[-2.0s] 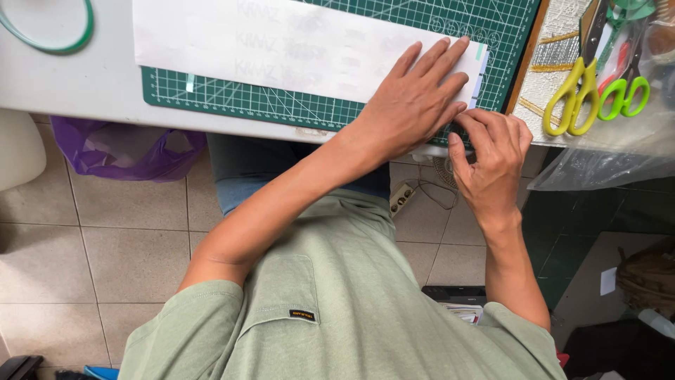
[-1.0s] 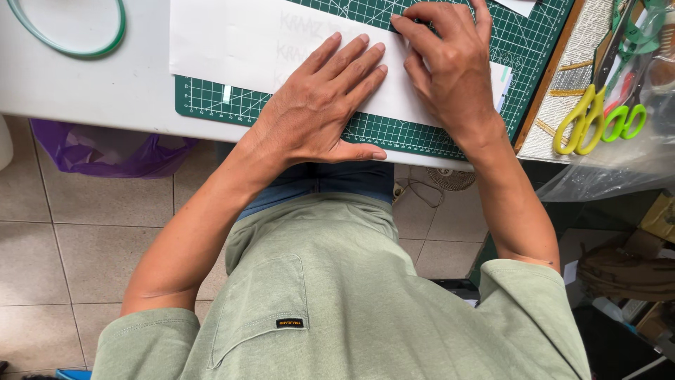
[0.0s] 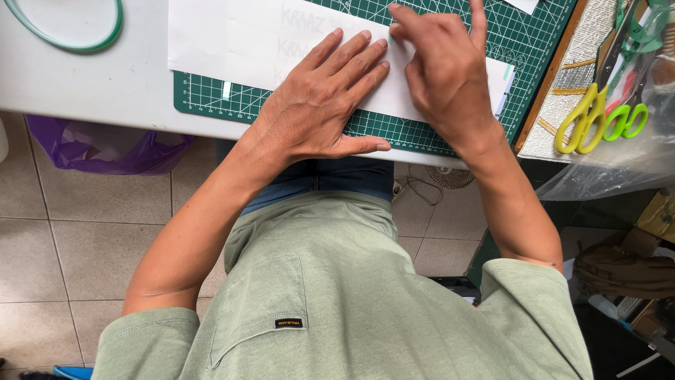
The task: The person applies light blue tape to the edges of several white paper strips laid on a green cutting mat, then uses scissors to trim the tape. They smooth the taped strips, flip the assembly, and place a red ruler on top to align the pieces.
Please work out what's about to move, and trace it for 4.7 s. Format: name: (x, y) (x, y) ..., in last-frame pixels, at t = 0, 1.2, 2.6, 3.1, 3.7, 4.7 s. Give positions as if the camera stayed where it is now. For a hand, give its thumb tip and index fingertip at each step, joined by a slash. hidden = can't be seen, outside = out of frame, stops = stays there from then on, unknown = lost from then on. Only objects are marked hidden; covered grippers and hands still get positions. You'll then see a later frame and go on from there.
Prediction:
white sheet with taped paper strips: (337, 53) (340, 62) (339, 65) (355, 54) (342, 52) (343, 51)
left hand: (390, 153)/(379, 62) (368, 91)/(383, 57) (369, 99)/(381, 61) (376, 84)/(384, 41) (296, 117)/(258, 14) (310, 116)/(276, 14)
right hand: (421, 50)/(400, 14) (373, 119)/(380, 116) (374, 142)/(381, 111) (386, 110)/(386, 81) outside outside

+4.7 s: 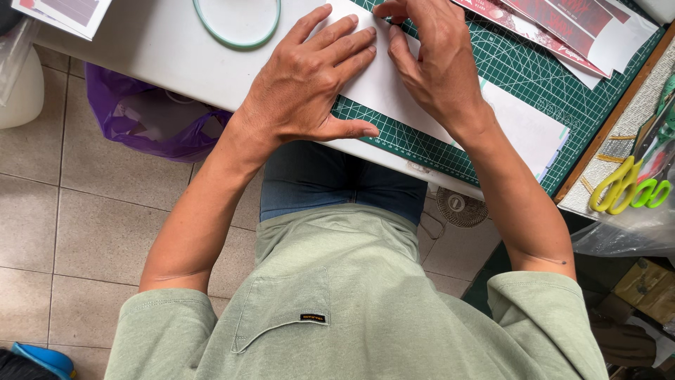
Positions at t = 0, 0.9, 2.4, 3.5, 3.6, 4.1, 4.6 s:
white sheet with taped paper strips: (422, 90) (427, 89) (433, 91) (436, 90) (431, 88) (412, 80) (376, 116)
left hand: (383, 140)/(368, 47) (375, 120)/(358, 44) (340, 75)/(336, 71) (330, 78)/(328, 74) (323, 75)/(324, 71) (319, 99)/(322, 48) (299, 128)/(314, 105)
right hand: (396, 28)/(387, 14) (413, 52)/(385, 22) (350, 81)/(361, 80) (348, 128)/(348, 91) (341, 123)/(343, 87) (403, 158)/(434, 119) (439, 178)/(440, 165)

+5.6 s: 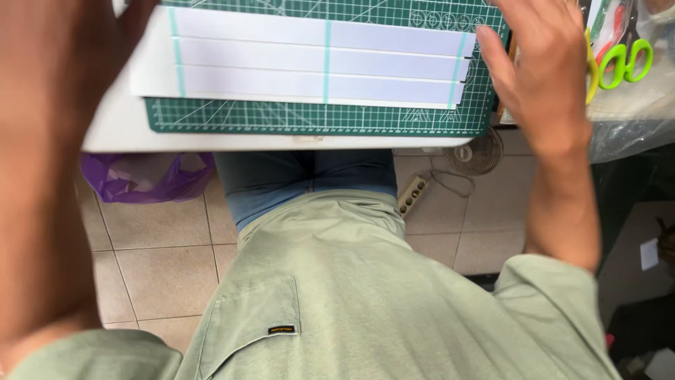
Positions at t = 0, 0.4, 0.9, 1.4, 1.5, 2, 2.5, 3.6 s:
left hand: (156, 28)/(143, 4) (351, 127)/(334, 62) (361, 146)/(341, 70) (264, 153)/(217, 85) (262, 151)/(212, 86) (216, 144)/(166, 82) (232, 124)/(184, 57) (303, 147)/(320, 139)
right hand: (477, 45)/(479, 11) (419, 84)/(416, 67) (421, 83)/(416, 57) (459, 110)/(470, 84) (456, 111)/(468, 85) (462, 98)/(472, 72) (481, 83)/(490, 59) (355, 55)/(358, 2)

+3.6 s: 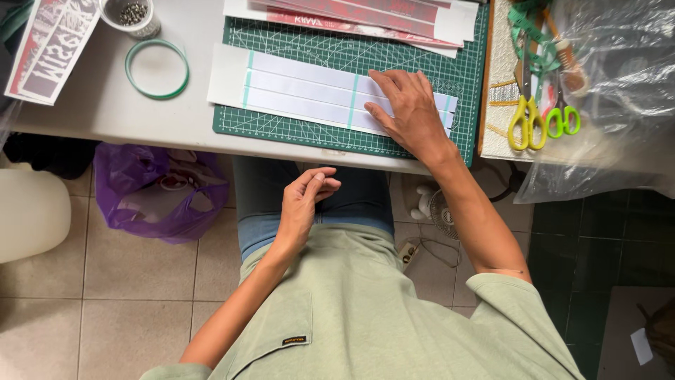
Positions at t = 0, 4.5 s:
white sheet with taped paper strips: (332, 93) (325, 105)
right hand: (368, 108)/(372, 74) (443, 111)/(444, 96)

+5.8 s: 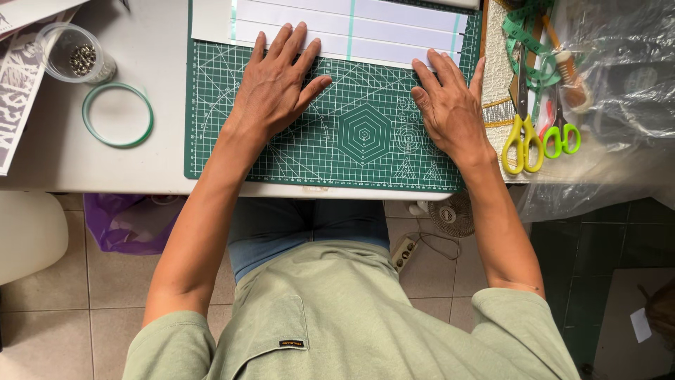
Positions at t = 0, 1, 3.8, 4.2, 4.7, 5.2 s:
white sheet with taped paper strips: (329, 23) (408, 61) (408, 61) (408, 61) (408, 61) hidden
red printed two-stripe sheet: hidden hidden (95, 155) (286, 121) (342, 126) (340, 135)
long white paper strip: hidden hidden (394, 137) (402, 136) (435, 267) (384, 282)
left hand: (336, 74)/(320, 37) (314, 127)/(307, 86) (305, 120)/(310, 95) (348, 103)/(349, 91) (400, 121)/(403, 112) (320, 194)/(301, 136)
right hand: (412, 86)/(412, 60) outside (444, 109)/(443, 100) (434, 135)/(440, 118) (483, 301)/(473, 286) (427, 310)/(415, 295)

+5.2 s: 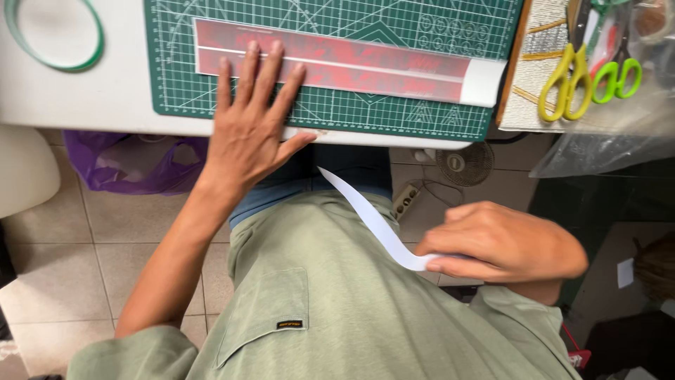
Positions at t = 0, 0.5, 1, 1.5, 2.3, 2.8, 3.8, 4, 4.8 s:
long white paper strip: (388, 239) (368, 246) (380, 171) (324, 128) (336, 84) (325, 63) (312, 63) (313, 61) (306, 67)
left hand: (320, 137)/(298, 65) (356, 233)/(382, 179) (245, 178)/(245, 172) (180, 113)/(190, 113) (169, 57)/(177, 63) (188, 46)/(188, 35) (170, 57)/(168, 40) (172, 51)/(170, 35) (152, 67)/(153, 50)
right hand: (433, 271)/(421, 254) (405, 263)/(396, 248) (486, 176)/(483, 168) (483, 132)/(483, 125) (489, 102)/(491, 98) (466, 80)/(475, 77) (446, 98)/(456, 78) (444, 101)/(454, 80) (443, 104)/(449, 83)

